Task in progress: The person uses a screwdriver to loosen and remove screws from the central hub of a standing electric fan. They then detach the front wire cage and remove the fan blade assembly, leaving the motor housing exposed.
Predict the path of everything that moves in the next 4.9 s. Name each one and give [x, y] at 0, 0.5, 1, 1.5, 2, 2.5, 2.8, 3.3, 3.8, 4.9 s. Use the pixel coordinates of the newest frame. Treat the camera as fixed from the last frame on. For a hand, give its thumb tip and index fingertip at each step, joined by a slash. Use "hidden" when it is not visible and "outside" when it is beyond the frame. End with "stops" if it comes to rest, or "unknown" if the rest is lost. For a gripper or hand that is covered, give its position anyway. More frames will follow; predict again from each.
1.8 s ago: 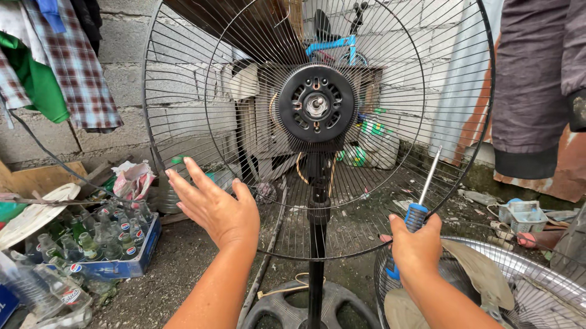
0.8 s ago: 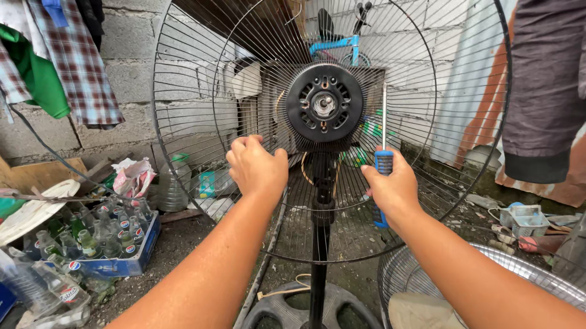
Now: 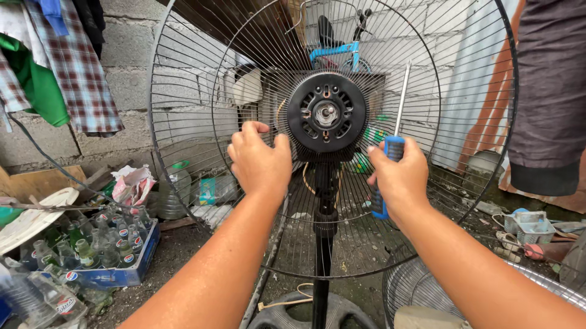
blue-handled screwdriver: [394, 149] [390, 111] [405, 109] [388, 140] [358, 134] [365, 140] [366, 139] [386, 131] [416, 177] [483, 234]
black wire fan cage: [327, 113] [332, 116] [330, 109] [330, 112] [322, 114] [325, 109] [324, 116] [326, 105] [360, 148] [445, 169]
left hand: [280, 141]/[265, 131] [305, 123]/[289, 95] [285, 135]/[236, 99] [217, 143]/[149, 124] [196, 151]/[143, 137] [162, 117]/[171, 130] [159, 125]/[169, 137] [144, 113]/[155, 126] [162, 105]/[171, 117] [269, 118]/[268, 133]
right hand: [370, 150]/[382, 148] [367, 116]/[391, 96] [390, 118]/[406, 93] [374, 148]/[384, 127] [336, 138]/[346, 123] [345, 144]/[355, 135] [345, 141]/[355, 134] [364, 126]/[377, 123] [394, 168]/[407, 171] [465, 235]/[484, 230]

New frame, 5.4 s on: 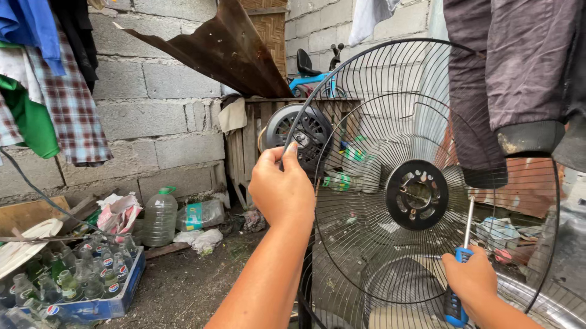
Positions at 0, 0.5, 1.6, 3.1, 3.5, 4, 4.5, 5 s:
blue-handled screwdriver: [463, 257] [478, 271] [493, 284] [416, 281] [368, 226] [357, 224] [357, 237] [350, 193]
black wire fan cage: [417, 195] [426, 212] [455, 264] [457, 315] stops
black fan stand with motor head: [300, 142] [300, 142] [300, 142] [300, 142] [300, 142] [297, 155] [292, 153] [294, 158]
left hand: [290, 146]/[287, 158] [305, 167]/[305, 180] [330, 230]/[335, 246] [341, 286]/[340, 297] [289, 203]/[274, 201] [309, 192]/[297, 194] [305, 196]/[295, 194] [307, 204]/[295, 199]
right hand: [446, 257]/[468, 250] [461, 271]/[480, 263] [476, 285]/[489, 269] [400, 281]/[404, 271] [349, 226]/[352, 223] [337, 226]/[339, 227] [337, 239]/[339, 240] [333, 172]/[331, 180]

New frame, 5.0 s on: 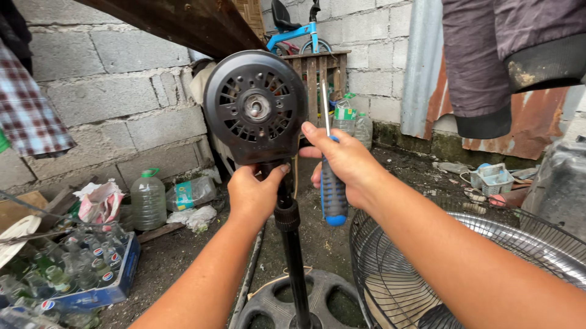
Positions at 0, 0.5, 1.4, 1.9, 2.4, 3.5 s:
blue-handled screwdriver: [331, 151] [317, 164] [310, 193] [295, 226] [294, 195] [303, 190]
black fan stand with motor head: [256, 113] [253, 109] [232, 113] [229, 105] [202, 105] [237, 113]
left hand: [284, 169]/[272, 165] [288, 169]/[274, 164] [285, 132]/[163, 90] [311, 119]/[160, 68] [286, 131]/[126, 66] [299, 139]/[192, 81]
right hand: [307, 126]/[309, 138] [284, 129]/[291, 139] [286, 140]/[284, 163] [261, 180]/[270, 153] [268, 181]/[269, 169] [281, 171]/[280, 165]

